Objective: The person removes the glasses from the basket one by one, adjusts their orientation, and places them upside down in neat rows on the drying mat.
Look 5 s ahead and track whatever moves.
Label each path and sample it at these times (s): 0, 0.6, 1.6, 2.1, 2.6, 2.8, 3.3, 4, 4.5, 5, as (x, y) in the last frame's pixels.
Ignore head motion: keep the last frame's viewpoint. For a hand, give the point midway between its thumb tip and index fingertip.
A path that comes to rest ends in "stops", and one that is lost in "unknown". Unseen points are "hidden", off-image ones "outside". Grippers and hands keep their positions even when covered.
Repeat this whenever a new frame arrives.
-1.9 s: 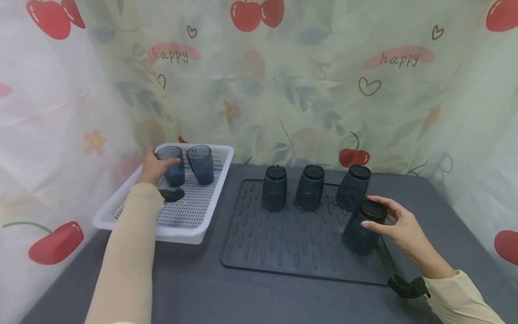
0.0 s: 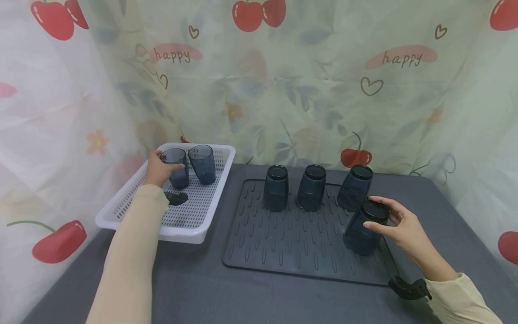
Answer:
dark blue translucent glass: (176, 168) (176, 171) (177, 174) (178, 180) (179, 185) (180, 188) (181, 183) (180, 175) (187, 169) (201, 168)
left hand: (175, 158) (177, 159) (180, 161) (182, 168) (183, 172) (184, 173) (183, 169) (180, 161) (183, 154) (195, 154)
right hand: (362, 205) (362, 206) (363, 205) (364, 205) (364, 206) (364, 206) (364, 207) (366, 200) (368, 195) (373, 186)

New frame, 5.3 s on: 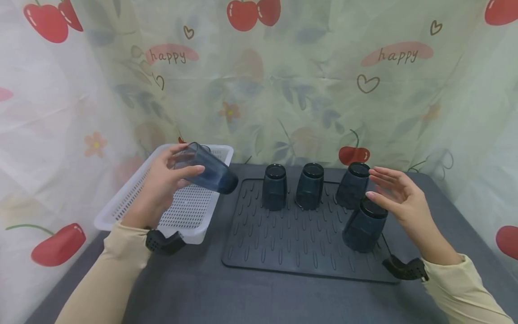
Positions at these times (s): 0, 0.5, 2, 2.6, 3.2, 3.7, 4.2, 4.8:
dark blue translucent glass: (209, 169) (226, 174) (267, 191) (280, 199) (286, 202) (286, 204) (291, 205) (295, 211)
left hand: (198, 156) (212, 162) (248, 178) (260, 186) (265, 187) (266, 189) (269, 192) (277, 212)
right hand: (368, 181) (356, 183) (311, 200) (299, 205) (296, 206) (295, 208) (302, 207) (313, 201)

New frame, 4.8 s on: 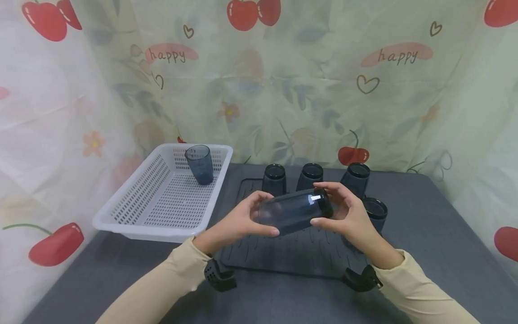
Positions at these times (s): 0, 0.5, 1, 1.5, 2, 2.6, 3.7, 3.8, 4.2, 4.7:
dark blue translucent glass: (295, 212) (297, 219) (300, 220) (305, 220) (307, 221) stops
left hand: (276, 212) (287, 225) (285, 225) (275, 221) (270, 223) (270, 225) (270, 225) (270, 225) (271, 223) (266, 208)

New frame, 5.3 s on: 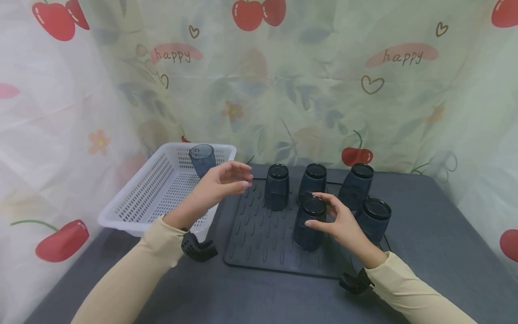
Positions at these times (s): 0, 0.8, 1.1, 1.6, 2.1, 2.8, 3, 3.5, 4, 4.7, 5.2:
left hand: (251, 177) (227, 150) (216, 146) (203, 146) (199, 145) (199, 145) (199, 147) (200, 148) (201, 149) (202, 151) (204, 153)

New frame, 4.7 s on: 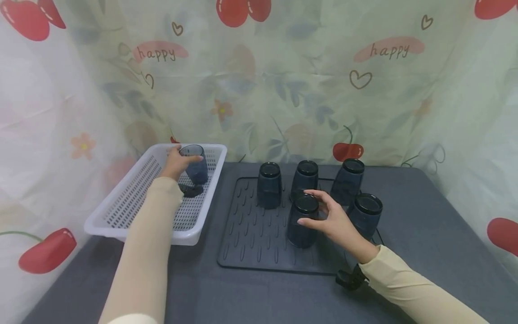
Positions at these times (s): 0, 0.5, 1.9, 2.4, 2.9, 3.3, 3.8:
dark blue translucent glass: (195, 165) (195, 165) (192, 169) (187, 175) (186, 179) (185, 175) (182, 169)
left hand: (192, 151) (194, 154) (194, 157) (190, 163) (187, 167) (187, 162) (181, 154)
right hand: (300, 203) (300, 203) (300, 203) (300, 203) (300, 203) (300, 202) (306, 194)

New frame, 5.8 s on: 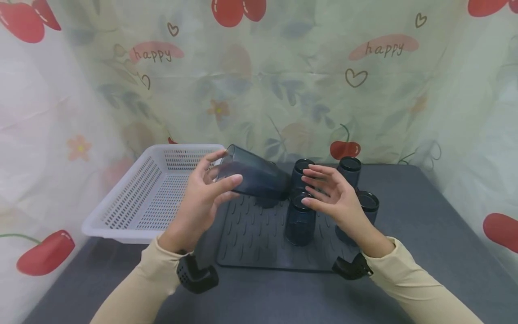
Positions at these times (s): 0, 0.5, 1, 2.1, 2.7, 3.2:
dark blue translucent glass: (254, 175) (272, 183) (279, 187) (282, 193) (283, 200) (283, 208)
left hand: (233, 164) (249, 172) (254, 175) (257, 181) (260, 197) (267, 214)
right hand: (306, 184) (299, 190) (294, 191) (294, 196) (299, 198) (298, 195)

